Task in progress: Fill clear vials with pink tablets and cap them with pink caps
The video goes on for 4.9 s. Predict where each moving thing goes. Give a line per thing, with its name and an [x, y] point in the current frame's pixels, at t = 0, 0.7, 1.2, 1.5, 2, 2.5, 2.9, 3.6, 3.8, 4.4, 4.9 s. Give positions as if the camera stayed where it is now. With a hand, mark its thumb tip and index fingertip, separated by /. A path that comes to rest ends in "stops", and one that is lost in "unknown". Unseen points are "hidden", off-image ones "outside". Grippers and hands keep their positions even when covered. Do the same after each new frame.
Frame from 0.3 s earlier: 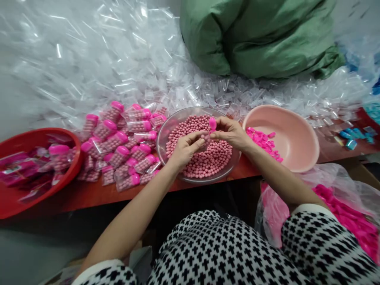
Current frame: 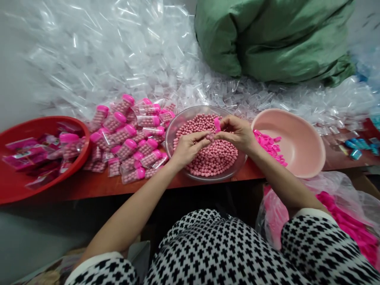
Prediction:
clear vial of pink tablets: [209, 140] [204, 144] [204, 146] [208, 144] [209, 144] [203, 138] [202, 139] [131, 107] [125, 107] stops
pink vial cap: [217, 124] [208, 134] [207, 138] [211, 137] [212, 139] [207, 131] [204, 131] [134, 97] [127, 99] stops
clear vial of pink tablets: hidden hidden hidden hidden hidden hidden hidden hidden [205, 143] [207, 134] [213, 139]
left hand: [214, 142]/[214, 134] [210, 143]/[211, 149] [207, 145]/[207, 151] [212, 144]/[215, 142] [212, 147]/[214, 145] [209, 137]/[206, 135] [208, 137]/[203, 134] [140, 104]/[145, 108] [144, 109]/[140, 107] [213, 137]/[211, 133] [215, 142]/[213, 137]
right hand: [211, 137]/[220, 132] [206, 144]/[219, 139] [205, 145]/[215, 141] [215, 142]/[212, 139] [213, 151]/[202, 128] [203, 150]/[201, 122] [201, 146]/[200, 123] [225, 123]/[222, 118] [212, 148]/[204, 145] [210, 140]/[208, 131] [212, 145]/[209, 137]

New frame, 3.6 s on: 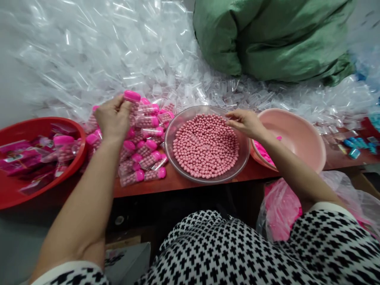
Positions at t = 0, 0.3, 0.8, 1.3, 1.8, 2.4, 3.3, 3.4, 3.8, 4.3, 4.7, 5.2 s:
pink vial cap: [132, 96] [125, 98] stops
clear vial of pink tablets: hidden [206, 143] [208, 134] [213, 140] [212, 139] [210, 139] [209, 147] [210, 148] [205, 139] [212, 147] [202, 137] [132, 114]
pink vial cap: hidden hidden hidden hidden hidden [255, 134] [216, 143] [215, 144] [210, 131] [217, 141] [206, 129] [136, 105]
left hand: [139, 104]/[143, 108] [143, 108]/[138, 107] [214, 138]/[213, 134] [217, 143]/[214, 138] unknown
right hand: [226, 122]/[223, 118] [212, 148]/[205, 145] [212, 141]/[209, 131] [214, 146]/[210, 138] [240, 133]/[237, 129] [258, 135]/[257, 131] [216, 147]/[217, 146] [215, 147]/[215, 146] [234, 136]/[225, 124] [215, 137]/[213, 141] [208, 116]/[200, 133] [193, 141]/[199, 138]

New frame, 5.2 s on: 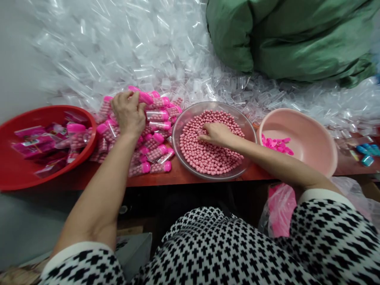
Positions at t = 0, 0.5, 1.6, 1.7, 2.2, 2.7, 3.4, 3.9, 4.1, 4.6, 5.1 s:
clear vial of pink tablets: [202, 132] [204, 129] [207, 126] [213, 131] [218, 132] [221, 143] [212, 149] [215, 143] [212, 141] [212, 154] [197, 123]
pink vial cap: hidden hidden hidden hidden [286, 127] [228, 132] [215, 140] [219, 134] [215, 131] [214, 142] [199, 114]
left hand: [151, 101]/[143, 93] [191, 124]/[190, 111] [214, 127]/[207, 124] [219, 131]/[214, 127] [226, 135]/[219, 130] [227, 147]/[228, 141] [214, 149]/[221, 146] [218, 144]/[218, 141] [218, 141]/[214, 138] [222, 157]/[213, 152] [198, 119]/[200, 120]
right hand: [199, 137]/[205, 135] [203, 130]/[205, 125] [233, 135]/[232, 130] [263, 126]/[257, 126] [283, 134]/[284, 136] [232, 145]/[235, 137] [215, 150]/[221, 148] [219, 147]/[212, 127] [210, 153]/[214, 122] [208, 158]/[212, 132] [196, 131]/[192, 107]

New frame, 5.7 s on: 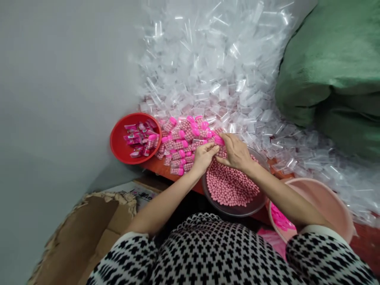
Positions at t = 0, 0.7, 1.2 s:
clear vial of pink tablets: [216, 147] [170, 176] [109, 211]
pink vial cap: [218, 140] [172, 165] [107, 199]
left hand: [222, 147]/[219, 152] [172, 173]/[175, 173] [102, 213]/[117, 201]
right hand: [216, 155]/[217, 135] [167, 187]/[168, 152] [109, 227]/[110, 188]

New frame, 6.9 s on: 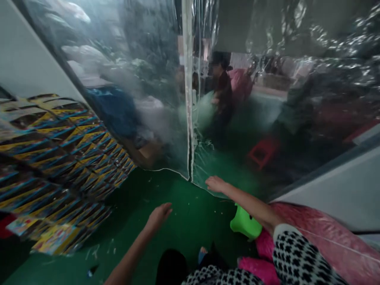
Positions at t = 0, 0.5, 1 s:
clear plastic curtain panel: [140, 95] [137, 80] [123, 106]
clear plastic curtain panel: [261, 103] [243, 106] [284, 174]
left hand: [170, 210]/[173, 206] [192, 140]/[190, 142] [139, 116]/[140, 120]
right hand: [205, 189]/[205, 185] [199, 139]/[200, 136] [256, 159]/[258, 159]

